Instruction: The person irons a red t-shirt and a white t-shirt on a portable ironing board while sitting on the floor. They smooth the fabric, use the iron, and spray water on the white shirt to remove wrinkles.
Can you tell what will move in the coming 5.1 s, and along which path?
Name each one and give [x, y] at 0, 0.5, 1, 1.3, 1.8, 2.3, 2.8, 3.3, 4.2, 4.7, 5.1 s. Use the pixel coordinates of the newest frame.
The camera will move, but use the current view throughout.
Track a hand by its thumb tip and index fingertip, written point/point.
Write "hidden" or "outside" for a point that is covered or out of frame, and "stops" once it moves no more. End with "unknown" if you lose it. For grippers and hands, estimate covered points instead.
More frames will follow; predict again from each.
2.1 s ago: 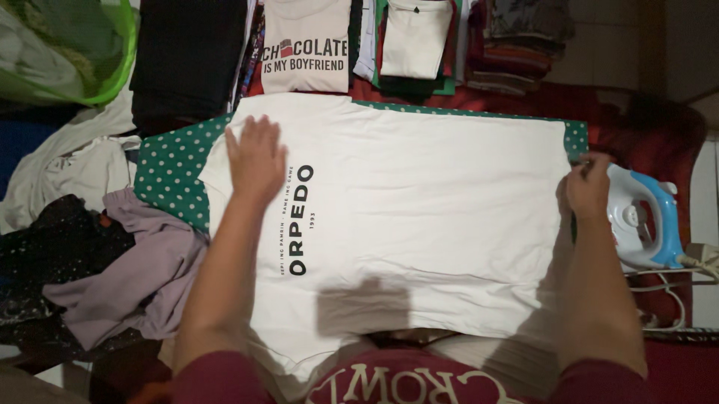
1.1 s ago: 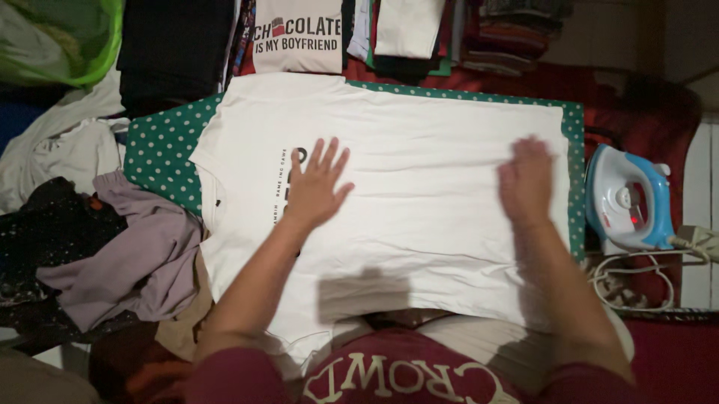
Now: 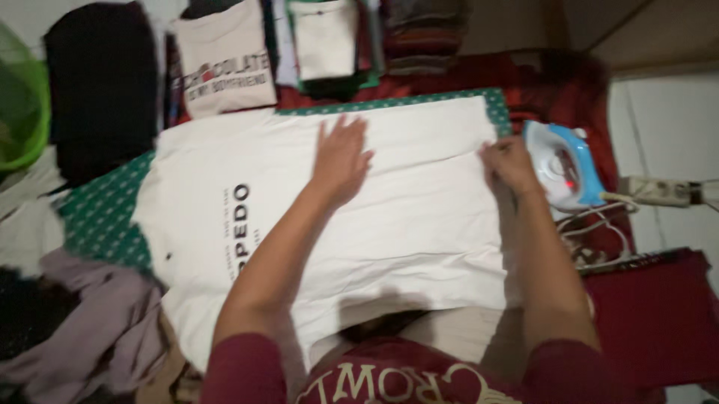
white ORPEDO t-shirt: [328, 222] [302, 215] [321, 222] [334, 222] [331, 217] [339, 217] [337, 210] [337, 215] [326, 207] [326, 208] [312, 210]
left hand: [370, 155]/[362, 123] [454, 94]/[449, 89] [376, 118]/[375, 102] [220, 187]/[203, 168] [154, 209]/[137, 191] [150, 218]/[140, 224] [144, 212]/[134, 212] [161, 156]/[154, 163] [146, 124]/[140, 125] [268, 106]/[273, 102] [256, 115]/[255, 112]
right hand: [482, 149]/[492, 149] [468, 174]/[479, 174] [490, 162]/[500, 159] [494, 157]/[504, 159] [490, 155]/[497, 156] [492, 153]/[499, 154] [490, 138]/[500, 138] [431, 122]/[445, 100] [417, 113]/[433, 88] [339, 145]/[340, 115] [463, 124]/[478, 115]

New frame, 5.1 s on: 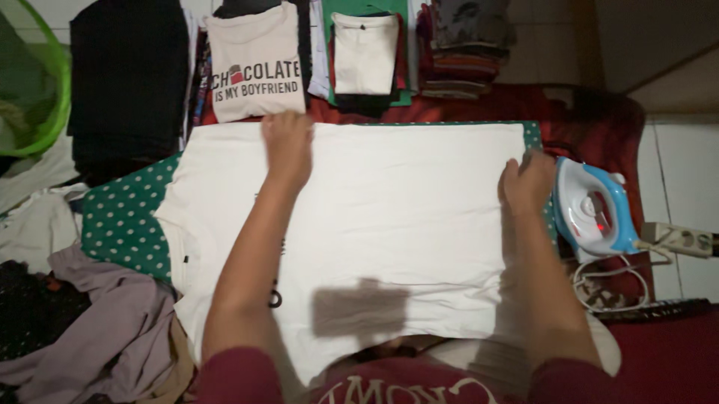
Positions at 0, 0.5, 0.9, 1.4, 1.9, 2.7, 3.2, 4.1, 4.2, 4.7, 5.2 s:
white ORPEDO t-shirt: [351, 233] [355, 232] [371, 231] [372, 233] [369, 221] [362, 209] [370, 214] [350, 208] [350, 214] [367, 208] [367, 213]
clear spray bottle with blue nozzle: hidden hidden hidden hidden hidden hidden hidden [503, 219] [489, 216] [563, 291] [492, 256]
left hand: [310, 135]/[310, 132] [287, 210]/[270, 179] [260, 199]/[240, 173] [274, 197]/[256, 169] [271, 254]/[248, 227] [322, 273]/[321, 264] [330, 286]/[329, 274] [401, 291]/[397, 280] [405, 294]/[399, 286] [326, 344]/[324, 337] [311, 310]/[310, 309]
right hand: [511, 163]/[527, 155] [513, 183]/[526, 191] [517, 190]/[539, 188] [378, 216]/[387, 187] [499, 209]/[533, 193] [407, 278]/[406, 269] [361, 287]/[366, 265] [524, 226]/[504, 210] [510, 212]/[496, 206] [592, 277]/[559, 265] [533, 257]/[480, 247]

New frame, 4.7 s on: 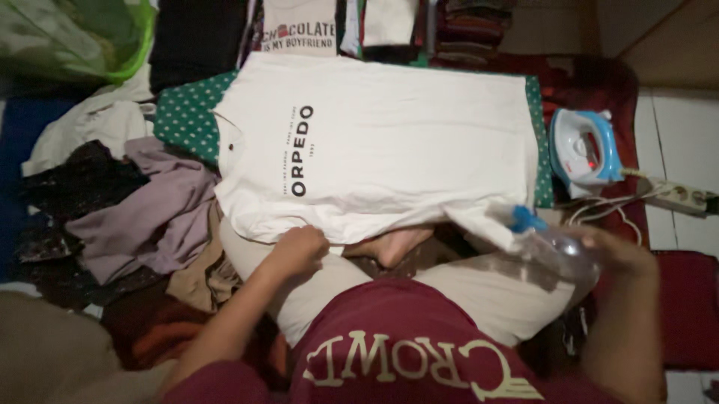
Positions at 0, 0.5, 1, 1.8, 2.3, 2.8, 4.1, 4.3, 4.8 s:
clear spray bottle with blue nozzle: [553, 249] [486, 200] [459, 198] [383, 174] [369, 225] [359, 179] [479, 213] [497, 236] [495, 294]
left hand: [320, 266]/[319, 259] [310, 238]/[309, 237] [288, 227]/[292, 223] [333, 224]/[332, 194] [376, 246]/[385, 215] [301, 188]/[298, 171] [276, 156]/[280, 148] [297, 154]/[299, 145] [285, 157]/[287, 148]
right hand: [581, 232]/[552, 227] [524, 196]/[476, 195] [492, 195]/[445, 197] [395, 198]/[399, 166] [366, 200]/[347, 172] [341, 142]/[341, 141] [488, 168]/[486, 167] [504, 188]/[501, 189] [469, 242]/[467, 238]

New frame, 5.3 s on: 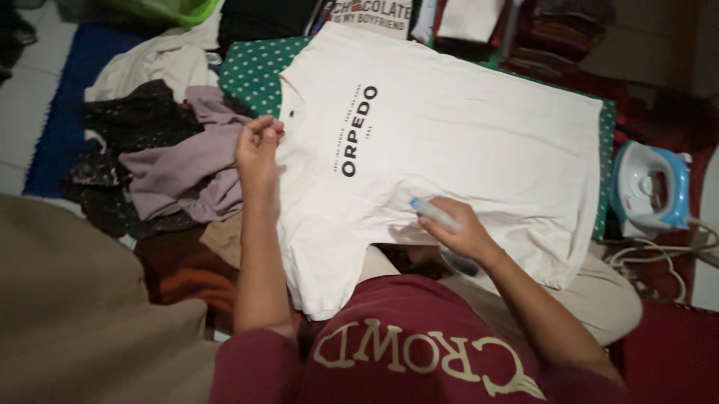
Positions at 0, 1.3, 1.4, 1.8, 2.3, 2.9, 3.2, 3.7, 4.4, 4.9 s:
clear spray bottle with blue nozzle: [452, 245] [485, 233] [501, 227] [563, 271] [694, 314] [621, 282] [650, 277] [450, 266] [441, 273] [441, 273]
blue and white iron: [650, 187] [650, 187] [650, 187] [650, 187] [650, 187] [650, 187] [650, 187] [650, 187] [657, 204] outside
left hand: [272, 128]/[272, 120] [340, 117]/[343, 107] [340, 121]/[342, 112] [376, 119]/[380, 110] [492, 139]/[499, 132] [509, 142]/[513, 136] [503, 138]/[509, 133] [469, 130]/[474, 124] [449, 115]/[454, 109] [411, 97]/[414, 91]
right hand: [421, 221]/[422, 216] [479, 190]/[477, 192] [503, 180]/[499, 181] [592, 218]/[581, 220] outside [633, 284]/[639, 274] [686, 274]/[694, 263] [438, 255]/[428, 239] [663, 196]/[692, 213] outside

